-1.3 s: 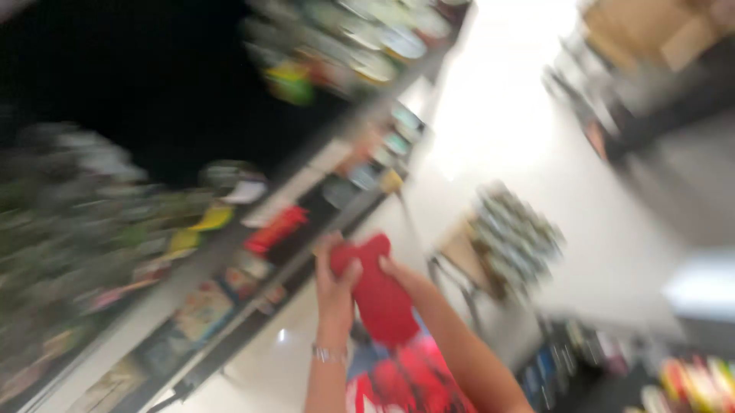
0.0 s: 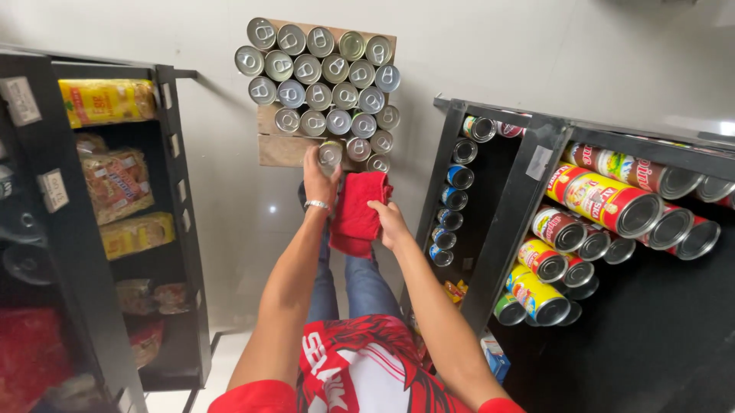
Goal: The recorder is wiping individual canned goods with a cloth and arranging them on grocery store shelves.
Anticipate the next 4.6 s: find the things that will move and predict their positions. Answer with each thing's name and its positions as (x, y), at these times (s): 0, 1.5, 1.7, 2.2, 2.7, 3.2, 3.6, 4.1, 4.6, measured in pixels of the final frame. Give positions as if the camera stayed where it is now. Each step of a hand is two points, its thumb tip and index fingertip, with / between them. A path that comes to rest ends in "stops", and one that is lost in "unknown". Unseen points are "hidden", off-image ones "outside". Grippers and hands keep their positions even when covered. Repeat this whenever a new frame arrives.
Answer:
red cloth: (359, 212) outside (236, 184) (253, 313) outside (76, 376) outside outside outside
green and yellow pull-tab can: (330, 156) outside (157, 405) outside outside outside outside outside outside
left hand: (338, 166)/(316, 146) outside outside/(60, 329) outside outside/(253, 380) outside outside outside outside
right hand: (371, 203)/(367, 199) outside/(129, 321) (284, 261)/(207, 194) (267, 397)/(228, 250) outside (167, 401)/(26, 341) outside unknown

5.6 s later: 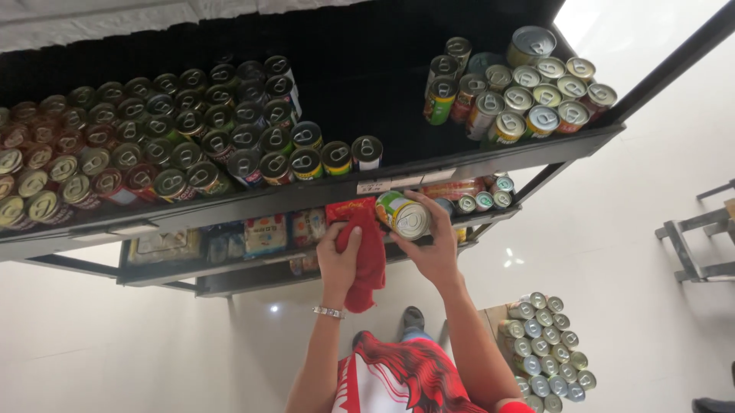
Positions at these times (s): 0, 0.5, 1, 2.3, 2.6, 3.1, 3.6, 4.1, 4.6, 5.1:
red cloth: (364, 255) (380, 209) (384, 204) (565, 403) outside outside outside outside (632, 411) (588, 387)
green and yellow pull-tab can: (402, 215) (424, 99) (420, 92) hidden hidden hidden hidden hidden (502, 206) (502, 206)
green and yellow pull-tab can: outside outside outside outside outside outside outside (622, 407) (615, 402) (597, 384)
left hand: (358, 228)/(353, 225) (363, 184)/(361, 184) (366, 181)/(362, 179) (564, 392)/(570, 358) outside/(561, 405) outside outside outside/(619, 389) outside/(610, 377) (583, 391)/(587, 360)
right hand: (393, 237)/(419, 196) (399, 153)/(422, 111) (388, 164)/(400, 114) (564, 400)/(555, 380) outside outside outside outside outside/(612, 398) (592, 404)/(582, 374)

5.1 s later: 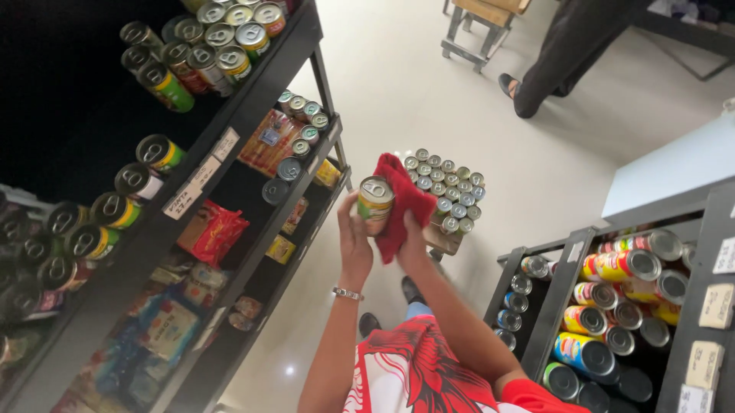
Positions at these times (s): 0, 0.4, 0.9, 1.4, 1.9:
red cloth: (404, 204) (392, 226) (421, 222) (352, 233) (351, 234)
green and yellow pull-tab can: (374, 204) (361, 221) (376, 249) (314, 228) (323, 252)
left hand: (362, 218)/(357, 196) (384, 231)/(365, 208) (398, 262)/(381, 241) (324, 234)/(302, 215) (308, 271)/(309, 232)
right hand: (409, 213)/(399, 199) (387, 233)/(374, 208) (438, 198)/(392, 226) (355, 237)/(347, 207) (343, 228)/(348, 184)

